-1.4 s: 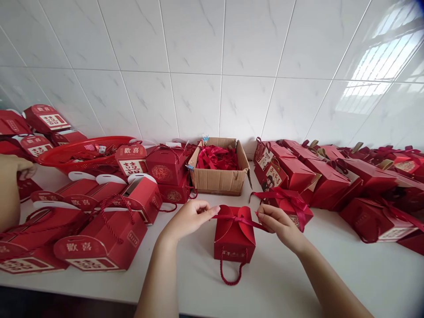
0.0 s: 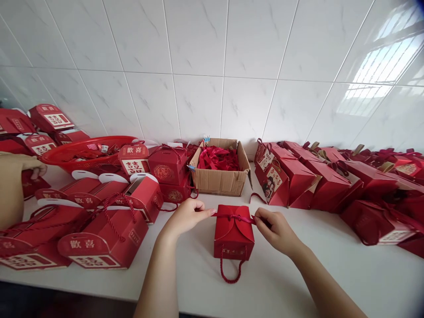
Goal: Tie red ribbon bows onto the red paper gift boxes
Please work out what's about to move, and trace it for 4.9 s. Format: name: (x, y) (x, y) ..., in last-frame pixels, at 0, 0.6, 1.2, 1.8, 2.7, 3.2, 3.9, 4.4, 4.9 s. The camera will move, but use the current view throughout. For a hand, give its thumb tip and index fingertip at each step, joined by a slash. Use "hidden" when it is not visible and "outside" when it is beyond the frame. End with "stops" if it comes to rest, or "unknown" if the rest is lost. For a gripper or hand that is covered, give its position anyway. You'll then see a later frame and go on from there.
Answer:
small red gift box with rope handle: (234, 234) (234, 234) (234, 234) (234, 234) (240, 239) (239, 247) (237, 242) (240, 245) (244, 253)
red satin ribbon: (234, 216) (234, 218) (234, 219) (233, 217) (254, 216) (253, 217) (247, 219) (242, 217) (258, 221)
left hand: (216, 209)/(196, 216) (214, 212)/(192, 216) (208, 209)/(188, 215) (212, 208)/(204, 213) (235, 228)/(220, 218) (255, 214)/(253, 211) (229, 222)/(216, 225) (225, 215)/(211, 230) (263, 225)/(267, 232)
right hand: (256, 220)/(265, 228) (259, 217)/(270, 224) (268, 213)/(278, 220) (256, 210)/(258, 216) (263, 222)/(261, 231) (254, 221)/(255, 215) (246, 220)/(241, 224) (247, 217)/(243, 223) (249, 233)/(246, 240)

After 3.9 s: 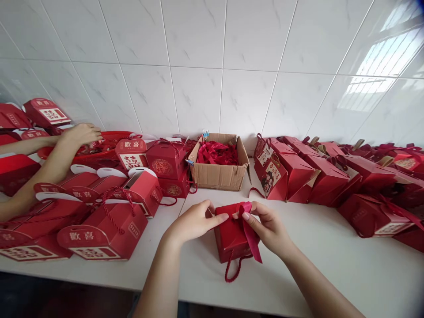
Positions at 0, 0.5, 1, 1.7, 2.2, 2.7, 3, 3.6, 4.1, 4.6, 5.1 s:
small red gift box with rope handle: (235, 234) (237, 237) (240, 244) (241, 239) (241, 236) (242, 235) (245, 242) (243, 241) stops
red satin ribbon: (244, 212) (240, 210) (255, 214) (247, 209) (253, 221) (253, 218) (250, 213) (253, 209) (250, 205) (244, 205) (244, 205)
left hand: (227, 215)/(214, 218) (223, 208)/(209, 223) (260, 217)/(264, 224) (246, 211)/(246, 210) (271, 230)/(276, 236) (281, 230)/(300, 223) (250, 201)/(252, 189) (255, 211)/(257, 214) (254, 208)/(255, 209) (241, 207)/(242, 215) (244, 212)/(240, 213)
right hand: (244, 213)/(238, 217) (244, 210)/(241, 216) (246, 226)/(243, 232) (247, 212)/(243, 227) (248, 224)/(248, 232) (247, 225)/(249, 232) (246, 220)/(243, 228) (245, 218)/(244, 228) (246, 217)/(247, 229) (247, 212)/(244, 218) (250, 212)/(250, 213)

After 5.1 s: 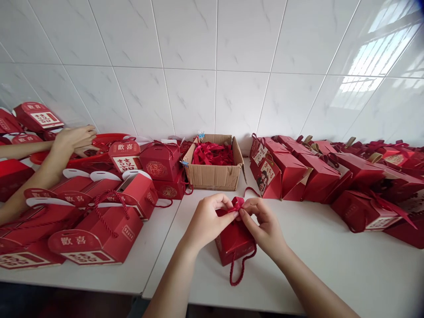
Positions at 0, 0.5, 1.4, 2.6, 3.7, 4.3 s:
small red gift box with rope handle: (235, 238) (235, 238) (235, 238) (235, 244) (235, 248) (237, 242)
red satin ribbon: (237, 205) (235, 206) (236, 210) (236, 222) (237, 223) (236, 226)
left hand: (237, 212)/(233, 213) (236, 212)/(233, 214) (231, 209)/(235, 207) (231, 220)/(232, 227) (229, 225)/(234, 229) (228, 223)/(230, 228)
right hand: (243, 211)/(243, 213) (239, 218)/(234, 210) (239, 212)/(238, 227) (246, 215)/(247, 215) (255, 209)/(247, 204) (238, 224)/(236, 224)

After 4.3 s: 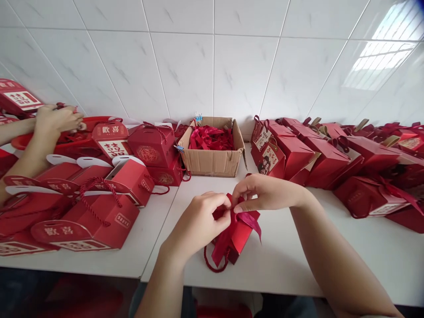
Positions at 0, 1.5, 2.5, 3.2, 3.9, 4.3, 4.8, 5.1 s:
left hand: (225, 212)/(227, 217) (230, 207)/(238, 212) (230, 206)/(233, 204) (231, 206)/(235, 211) (229, 205)/(231, 206) (229, 202)/(226, 203) (229, 201)/(230, 211) (229, 198)/(230, 208)
right hand: (236, 213)/(234, 213) (243, 214)/(240, 217) stops

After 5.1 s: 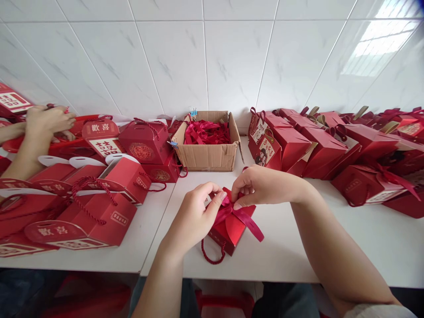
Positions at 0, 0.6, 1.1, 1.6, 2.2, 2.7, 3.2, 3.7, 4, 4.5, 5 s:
left hand: (223, 192)/(224, 202) (226, 194)/(225, 192) (221, 192)/(222, 192) (216, 190)/(218, 191) (233, 198)/(232, 198) (238, 206)/(233, 211) (214, 186)/(211, 200) (233, 197)/(227, 191) (236, 203)/(232, 190) (223, 193)/(220, 194) (223, 193)/(221, 201)
right hand: (237, 208)/(236, 210) (236, 203)/(236, 209) (239, 206)/(228, 209) (242, 211)/(226, 214) (241, 197)/(237, 200) (245, 194)/(242, 196) (238, 196)/(238, 193) (242, 194)/(252, 197) (243, 192)/(251, 196) (238, 185)/(240, 186) (226, 202)/(234, 208)

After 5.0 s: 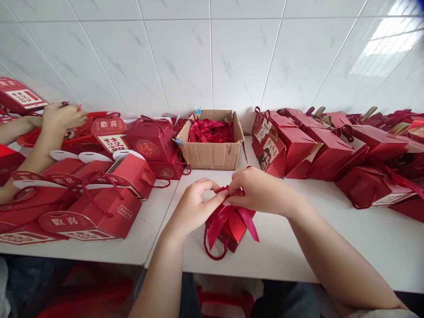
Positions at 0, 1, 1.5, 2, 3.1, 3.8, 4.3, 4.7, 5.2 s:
red satin ribbon: (230, 206) (234, 204) (242, 207) (240, 205) (232, 205) (230, 205) (230, 209) (235, 205) (236, 205)
left hand: (227, 190)/(224, 198) (222, 186)/(220, 184) (239, 201)/(236, 206) (236, 203)/(233, 210) (224, 190)/(222, 195) (223, 186)/(224, 192) (223, 185)/(223, 191) (224, 185)/(224, 190) (212, 177)/(212, 182)
right hand: (229, 199)/(237, 205) (242, 192)/(262, 197) (248, 198)/(251, 195) (251, 193)/(255, 194) (232, 199)/(238, 207) (230, 200)/(234, 203) (235, 206)/(247, 206) (237, 191)/(245, 192) (256, 197)/(267, 198)

